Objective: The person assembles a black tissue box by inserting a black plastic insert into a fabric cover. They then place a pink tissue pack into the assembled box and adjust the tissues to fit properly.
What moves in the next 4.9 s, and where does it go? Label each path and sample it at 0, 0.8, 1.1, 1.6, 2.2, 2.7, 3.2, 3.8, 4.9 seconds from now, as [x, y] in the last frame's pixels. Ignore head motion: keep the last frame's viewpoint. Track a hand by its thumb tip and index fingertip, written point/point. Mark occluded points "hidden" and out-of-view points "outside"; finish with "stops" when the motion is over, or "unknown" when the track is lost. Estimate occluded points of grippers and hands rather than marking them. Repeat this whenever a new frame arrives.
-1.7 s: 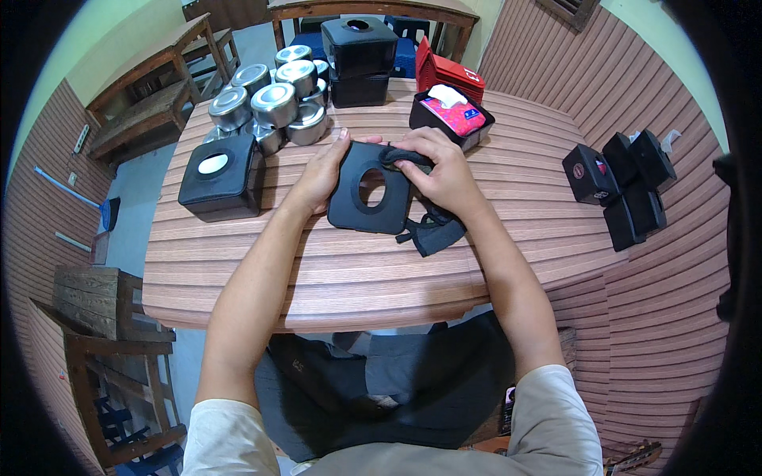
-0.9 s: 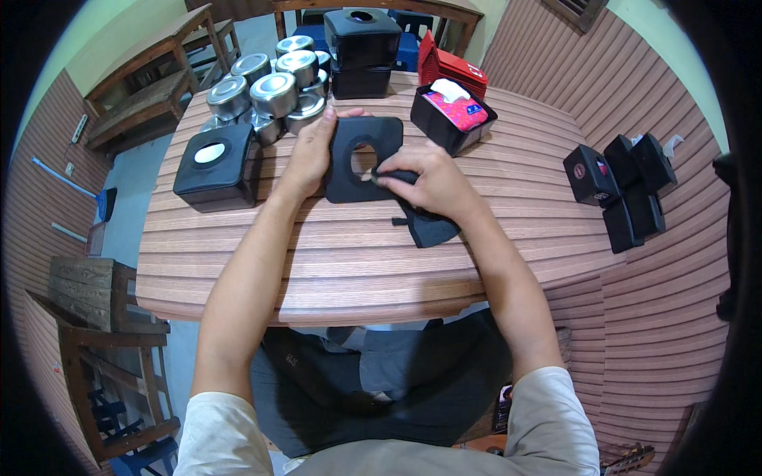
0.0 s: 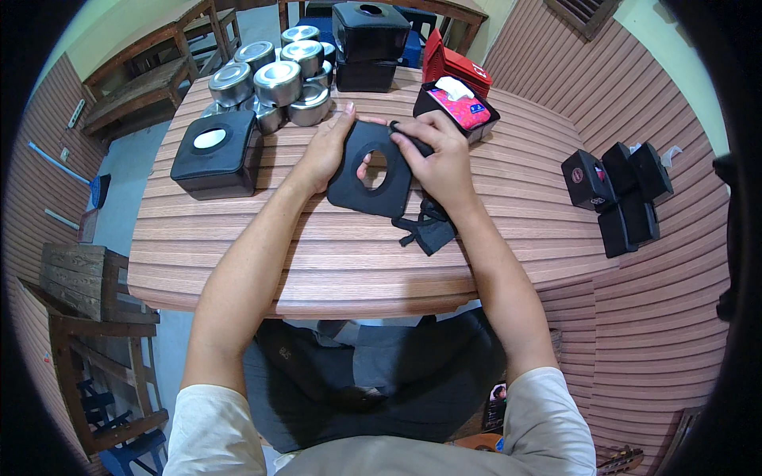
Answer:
black plastic tissue box lid: [373, 169] [354, 146] [364, 162] [361, 157] [358, 151] [359, 150] [360, 154] stops
left hand: [349, 101]/[381, 122] [321, 89]/[355, 103] [348, 100]/[374, 118] [342, 99]/[369, 115] [332, 96]/[358, 111] [332, 96]/[357, 112] [336, 98]/[360, 114] [337, 99]/[358, 119] [340, 100]/[362, 122]
right hand: [395, 141]/[399, 128] [375, 186]/[373, 176] [394, 140]/[396, 128] [391, 169]/[388, 154] [389, 177]/[386, 164] [391, 172]/[392, 158] [396, 164]/[399, 150] [383, 182]/[384, 168] [378, 196]/[377, 185]

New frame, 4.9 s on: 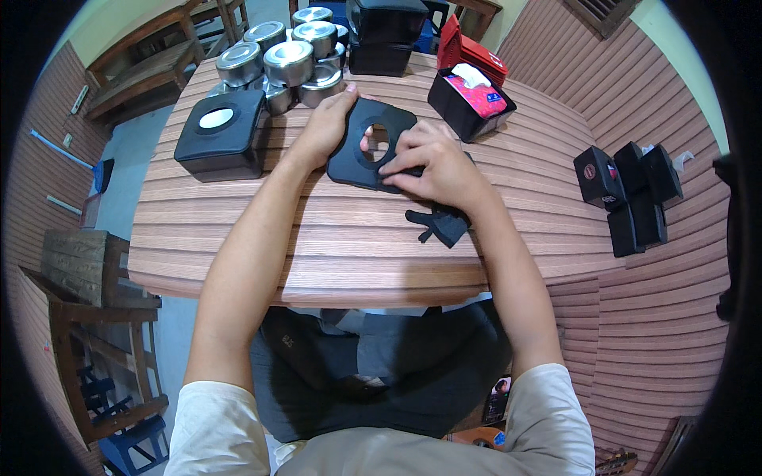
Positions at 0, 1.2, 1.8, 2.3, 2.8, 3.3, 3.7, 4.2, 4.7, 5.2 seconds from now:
black plastic tissue box lid: [375, 143] [376, 153] [370, 126] [388, 112] [388, 97] [409, 141] [401, 155] [390, 147] [389, 143] [385, 142]
black and green cloth: [443, 205] [444, 189] [444, 194] [450, 172] [445, 175] [450, 187] [447, 182] [438, 190] stops
left hand: [353, 82]/[375, 105] [364, 87]/[387, 112] [333, 77]/[362, 86] [353, 93]/[361, 80] [345, 82]/[347, 75] [397, 141]/[387, 99] [391, 152]/[386, 123] [383, 141]/[371, 124] [381, 139]/[368, 123] [374, 135]/[363, 116]
right hand: [390, 182]/[389, 170] [409, 129]/[409, 114] [410, 145]/[409, 136] [456, 102]/[458, 103] [439, 111]/[441, 106] [440, 112]/[437, 103] [436, 112]/[438, 101] [399, 139]/[401, 119] [407, 130]/[403, 108] [422, 143]/[399, 115]

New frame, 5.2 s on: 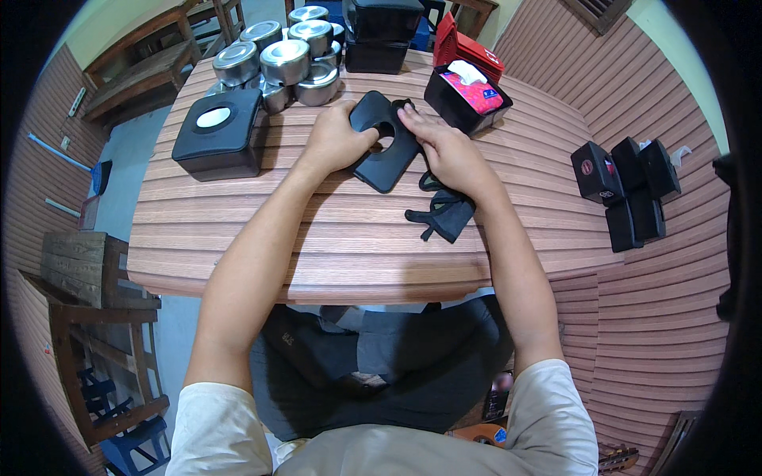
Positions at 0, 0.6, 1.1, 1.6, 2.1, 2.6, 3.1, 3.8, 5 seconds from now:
black plastic tissue box lid: [382, 139] [378, 134] [379, 132] [367, 126] [368, 122] [364, 116] [361, 112] [382, 121] [363, 131]
black and green cloth: [439, 183] [437, 183] [437, 184] [434, 158] [437, 149] [437, 149] [427, 146] [429, 160] [413, 146]
left hand: [371, 132]/[360, 114] [370, 127]/[354, 109] [381, 121]/[364, 111] [367, 105]/[369, 110] [364, 101]/[363, 109] [353, 96]/[355, 103] [336, 87]/[354, 91] [356, 94]/[378, 103] [339, 93]/[370, 101]
right hand: [419, 140]/[396, 113] [418, 143]/[402, 113] [401, 144]/[395, 129] [371, 186]/[381, 182] [374, 164]/[388, 116] [361, 163]/[383, 111] [349, 176]/[366, 112] [379, 137]/[398, 88] [353, 174]/[338, 153]

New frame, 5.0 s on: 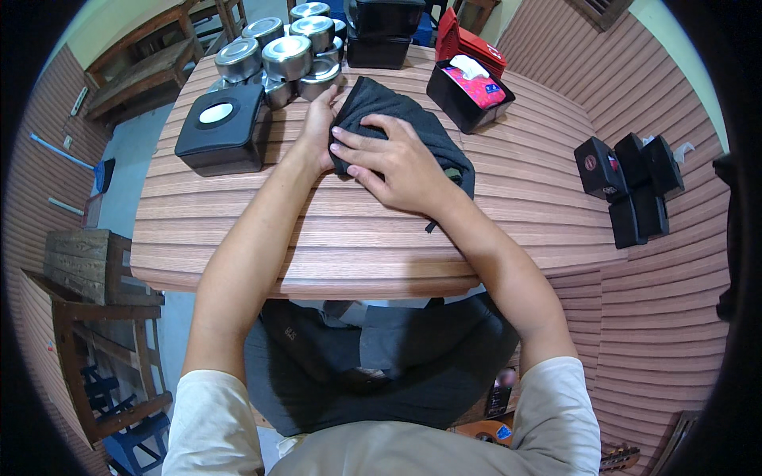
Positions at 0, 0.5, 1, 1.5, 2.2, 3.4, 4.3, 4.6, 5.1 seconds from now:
black plastic tissue box lid: [364, 126] [371, 126] [379, 123] [390, 131] [397, 102] [374, 115] stops
black and green cloth: [414, 140] [419, 142] [425, 149] [439, 158] [441, 157] [434, 160] [436, 171] [444, 170] [436, 172]
left hand: [341, 89]/[371, 96] [351, 91]/[379, 98] [362, 87]/[389, 96] [358, 82]/[392, 99] [373, 89]/[348, 76] [347, 77]/[390, 91] [360, 84]/[396, 93] [356, 79]/[390, 87] [361, 78]/[393, 86]
right hand: [354, 168]/[338, 147] [363, 150]/[349, 117] [387, 115]/[386, 76] [436, 99]/[421, 93] [436, 92]/[437, 76] [398, 130]/[382, 108] [406, 131]/[408, 122] [386, 174]/[388, 165] [402, 154]/[402, 144]

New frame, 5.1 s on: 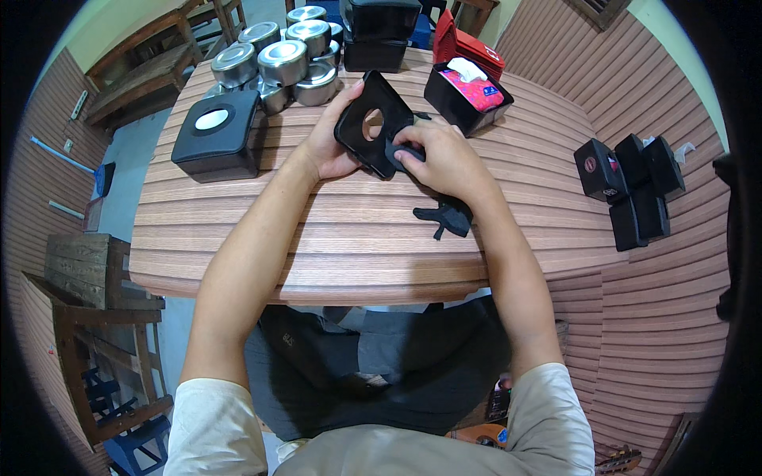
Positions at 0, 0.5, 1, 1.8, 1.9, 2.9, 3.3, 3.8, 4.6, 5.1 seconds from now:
black plastic tissue box lid: [374, 125] [378, 128] [388, 138] [386, 126] [390, 131] [387, 132] [388, 134] [387, 133] [372, 121] [378, 127]
black and green cloth: [435, 176] [433, 171] [434, 166] [441, 155] [436, 158] [418, 170] [418, 165] [421, 173] [444, 152] [436, 163]
left hand: [358, 83]/[391, 90] [360, 82]/[401, 97] [363, 86]/[410, 99] [353, 83]/[406, 98] [360, 88]/[409, 102] [354, 85]/[400, 118] [360, 88]/[406, 108] [365, 91]/[401, 111] [341, 72]/[403, 88] [355, 83]/[397, 96]
right hand: [400, 159]/[401, 148] [410, 123]/[411, 112] [414, 108]/[415, 85] [436, 104]/[451, 105] [424, 110]/[442, 107] [369, 142]/[373, 117] [392, 115]/[397, 98] [366, 165]/[360, 152] [454, 105]/[455, 93] [407, 134]/[411, 109]

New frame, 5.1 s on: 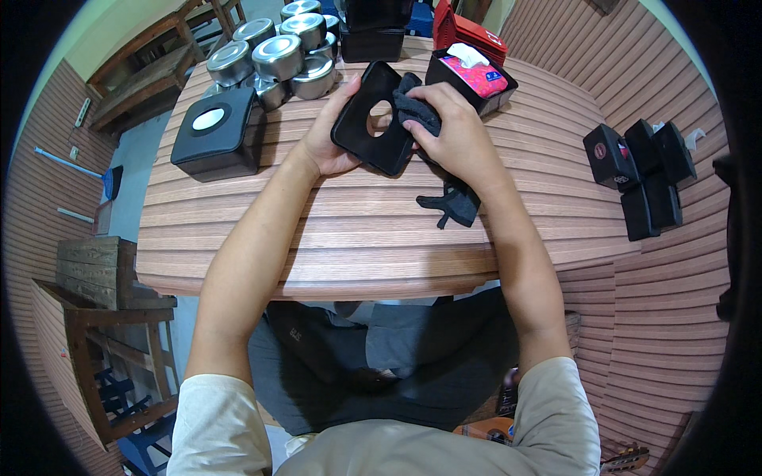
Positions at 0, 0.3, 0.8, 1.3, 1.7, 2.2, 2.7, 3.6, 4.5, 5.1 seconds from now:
black plastic tissue box lid: [377, 118] [379, 120] [383, 117] [382, 111] [387, 115] [392, 120] [380, 110] [369, 101] [379, 104] [393, 112]
black and green cloth: [438, 152] [431, 165] [438, 157] [443, 152] [439, 158] [439, 155] [437, 179] [437, 181] [427, 166] [440, 164]
left hand: [350, 74]/[396, 85] [358, 77]/[396, 94] [359, 79]/[395, 92] [369, 82]/[404, 96] [375, 95]/[407, 97] [381, 106]/[410, 101] [371, 92]/[399, 99] [359, 75]/[383, 89] [369, 90]/[371, 65] [408, 146]/[378, 70]
right hand: [407, 123]/[411, 98] [401, 149]/[397, 134] [422, 120]/[422, 106] [440, 106]/[431, 81] [420, 106]/[429, 98] [419, 95]/[426, 90] [405, 149]/[406, 139] [402, 150]/[394, 137] [389, 142]/[387, 126] [408, 135]/[402, 123]

